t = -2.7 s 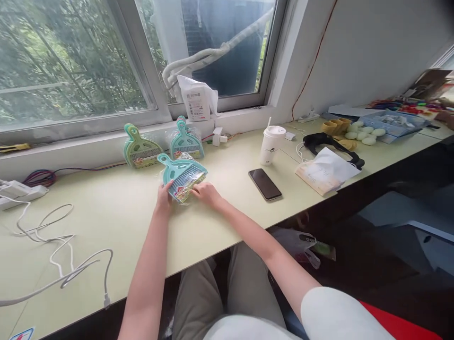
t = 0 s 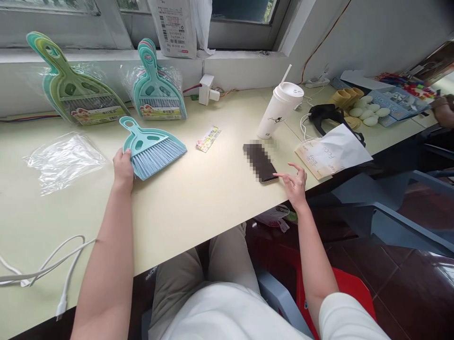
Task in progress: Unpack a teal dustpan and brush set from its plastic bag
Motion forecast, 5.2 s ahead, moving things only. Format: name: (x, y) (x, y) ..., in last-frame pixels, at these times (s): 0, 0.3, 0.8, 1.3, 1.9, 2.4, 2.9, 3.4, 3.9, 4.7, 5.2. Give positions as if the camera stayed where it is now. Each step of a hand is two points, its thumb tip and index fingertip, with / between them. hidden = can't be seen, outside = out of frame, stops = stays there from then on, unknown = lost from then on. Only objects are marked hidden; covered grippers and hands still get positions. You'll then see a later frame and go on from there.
black smartphone: (261, 161) (260, 161) (245, 191) stops
right hand: (285, 176)/(277, 174) (259, 182)/(278, 160) (244, 214)/(265, 192) (259, 196)/(248, 198) (263, 194)/(249, 197) (265, 192)/(251, 197) (265, 191)/(252, 197) (255, 202)/(248, 207) (262, 193)/(250, 199) (251, 197)/(242, 192) (253, 192)/(253, 175)

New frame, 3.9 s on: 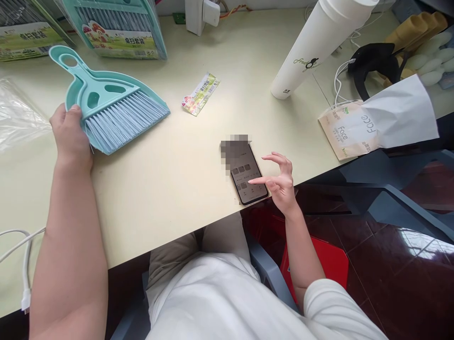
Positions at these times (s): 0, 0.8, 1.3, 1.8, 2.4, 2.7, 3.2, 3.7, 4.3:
left hand: (83, 104)/(76, 116) (83, 105)/(76, 117) (82, 101)/(77, 115) (83, 104)/(80, 115) (84, 106)/(77, 116) (85, 113)/(76, 118) (84, 101)/(76, 117) (85, 101)/(77, 116) (82, 111)/(79, 117)
right hand: (267, 179)/(249, 183) (251, 183)/(241, 174) (255, 177)/(258, 153) (259, 172)/(251, 159) (252, 172)/(255, 146) (248, 177)/(251, 148) (253, 171)/(242, 177) (254, 171)/(242, 178) (259, 169)/(246, 183)

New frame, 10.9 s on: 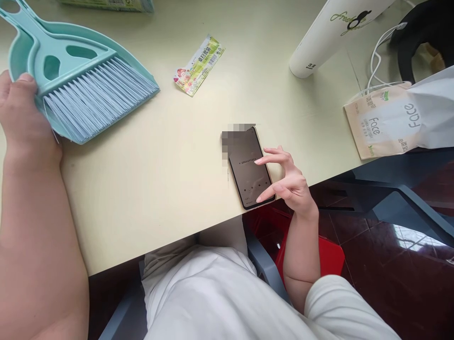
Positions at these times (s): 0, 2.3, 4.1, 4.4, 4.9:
right hand: (267, 186)/(258, 202) (254, 201)/(254, 157) (264, 170)/(250, 163) (284, 161)/(271, 149) (285, 159)/(285, 148)

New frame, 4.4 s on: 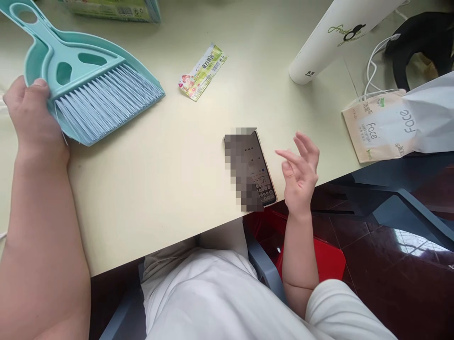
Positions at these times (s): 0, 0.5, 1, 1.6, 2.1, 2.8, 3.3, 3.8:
right hand: (285, 164)/(273, 152) (286, 161)/(286, 151) (273, 166)/(271, 149) (270, 175)/(268, 149) (274, 184)/(260, 204) (268, 175)/(252, 180) (270, 179)/(254, 178) (254, 200)/(259, 154)

